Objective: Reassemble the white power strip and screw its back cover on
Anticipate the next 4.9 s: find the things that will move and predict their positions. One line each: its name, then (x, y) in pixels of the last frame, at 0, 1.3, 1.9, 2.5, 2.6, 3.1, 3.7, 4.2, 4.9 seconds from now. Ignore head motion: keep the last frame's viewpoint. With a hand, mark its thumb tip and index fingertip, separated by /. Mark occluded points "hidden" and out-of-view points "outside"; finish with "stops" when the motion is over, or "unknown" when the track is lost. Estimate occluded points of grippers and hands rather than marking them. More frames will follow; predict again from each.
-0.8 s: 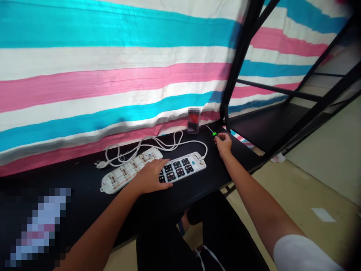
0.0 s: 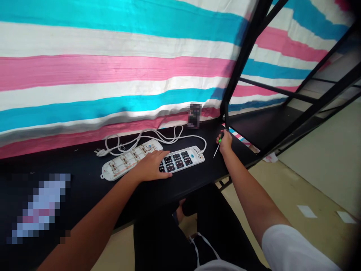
green and black screwdriver: (220, 140) (211, 147) (209, 144) stops
white power strip back cover: (131, 160) (139, 156) (138, 156) (135, 159) (135, 158) (132, 161) (136, 162) (135, 158) (148, 147)
left hand: (170, 175)/(170, 153) (147, 162)/(140, 143) (144, 162)/(139, 145) (139, 165)/(137, 148) (138, 166)/(136, 148) (93, 176)/(95, 178) (101, 181)/(104, 176) (105, 183)/(104, 176) (121, 166)/(119, 162)
right hand: (225, 128)/(222, 131) (212, 137)/(215, 134) (210, 137)/(210, 135) (211, 139)/(211, 137) (211, 139)/(211, 136) (187, 132)/(185, 135) (160, 148)/(161, 148) (154, 142)/(154, 140) (173, 133)/(174, 133)

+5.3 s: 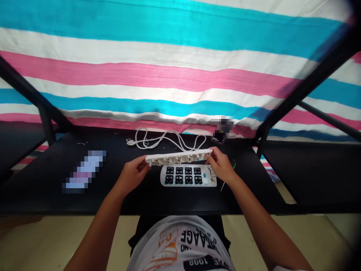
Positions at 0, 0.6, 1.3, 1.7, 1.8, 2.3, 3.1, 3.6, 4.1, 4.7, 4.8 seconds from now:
white power strip back cover: (179, 157) (188, 169) (190, 174) (190, 174) (189, 174) (179, 174) (180, 171) stops
left hand: (151, 164)/(153, 159) (157, 171)/(166, 163) (157, 175)/(166, 165) (169, 185)/(170, 162) (169, 184)/(169, 162) (160, 184)/(160, 163) (161, 184)/(159, 163) (164, 186)/(161, 163) stops
right hand: (207, 155)/(206, 154) (217, 176)/(213, 170) (225, 177)/(215, 163) (212, 188)/(210, 163) (212, 188)/(208, 163) (204, 184)/(195, 161) stops

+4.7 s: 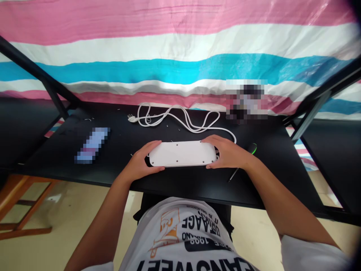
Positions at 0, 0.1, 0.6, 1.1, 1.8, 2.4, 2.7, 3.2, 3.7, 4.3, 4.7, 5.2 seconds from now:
green and black screwdriver: (250, 153) (250, 153) (250, 153) (250, 153) (250, 153) (250, 153) (250, 153) (259, 156) (231, 156) (227, 158) (221, 159) (198, 118)
white power strip back cover: (182, 154) (182, 153) (183, 154) (183, 155) (185, 163) (185, 164) (184, 163) (183, 165) (186, 164) (185, 166) (183, 166) (182, 170)
left hand: (164, 168)/(162, 142) (164, 168)/(161, 142) (165, 168)/(162, 143) (164, 169)/(162, 144) (168, 180)/(162, 153) (169, 181)/(164, 153) (169, 181)/(164, 153) (169, 181)/(163, 153) (169, 183)/(163, 156) (169, 184)/(163, 156) (171, 184)/(165, 156) (169, 188)/(163, 160)
right hand: (209, 166)/(201, 143) (209, 166)/(201, 143) (207, 167)/(200, 142) (212, 166)/(206, 141) (214, 168)/(206, 142) (215, 154)/(211, 143) (246, 142)/(260, 151) (263, 133)/(262, 138) (221, 158)/(225, 159) (218, 159)/(224, 160) (216, 160)/(227, 163) (194, 110)/(209, 111)

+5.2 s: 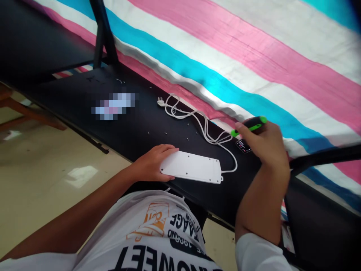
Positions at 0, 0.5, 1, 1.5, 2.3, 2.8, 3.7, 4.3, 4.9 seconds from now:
green and black screwdriver: (238, 132) (210, 131) (218, 130) (218, 134) (216, 137) (217, 138) (220, 139) (219, 141) (218, 142)
small silver screw: (188, 139) (188, 139) (191, 141) (190, 156) stops
right hand: (236, 125)/(241, 131) (208, 132)/(211, 132) (221, 130)/(223, 130) (222, 136)/(223, 135) (219, 139)/(220, 138) (219, 140)/(220, 139) (223, 141)/(224, 137) unknown

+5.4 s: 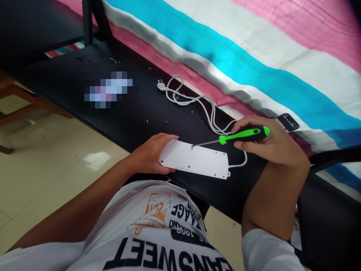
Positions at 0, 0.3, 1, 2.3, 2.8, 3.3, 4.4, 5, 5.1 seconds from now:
green and black screwdriver: (227, 139) (227, 138) (227, 141) (213, 131) (210, 132) (216, 128) (221, 115) (220, 120) (215, 121)
small silver screw: (191, 111) (191, 111) (191, 111) (191, 111) (191, 111) (191, 111) (191, 111) (181, 138) (176, 139)
left hand: (172, 169)/(179, 139) (172, 168)/(179, 139) (172, 169)/(179, 140) (173, 169)/(180, 140) (174, 169)/(180, 140) (173, 169)/(180, 140) (173, 170)/(180, 140) (168, 168)/(173, 135) (168, 168)/(173, 135)
right hand: (233, 144)/(233, 135) (233, 144)/(233, 135) (234, 147)/(233, 137) (207, 127)/(217, 128) (203, 128)/(211, 130) (213, 120)/(223, 129) (220, 111)/(228, 118) (225, 106)/(230, 117) (220, 108)/(225, 120)

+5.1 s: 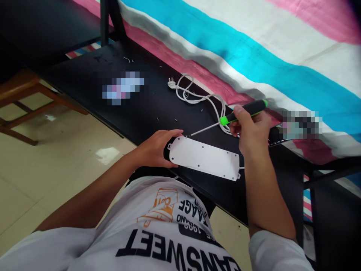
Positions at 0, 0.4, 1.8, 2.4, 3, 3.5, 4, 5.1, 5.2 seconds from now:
green and black screwdriver: (227, 120) (218, 121) (209, 116) (216, 116) (261, 127) (255, 129) (256, 129) (260, 130) (259, 131)
small silver screw: (187, 136) (180, 137) hidden hidden hidden hidden hidden hidden hidden
small silver screw: (176, 120) (176, 120) (176, 120) (182, 121) (224, 147) (226, 151) stops
right hand: (234, 106)/(238, 118) (223, 108)/(226, 120) (212, 113)/(215, 115) (221, 110)/(223, 117) (270, 121)/(271, 119) (254, 122)/(258, 123) (257, 122)/(260, 124) (273, 127)/(265, 123) (272, 127)/(265, 123)

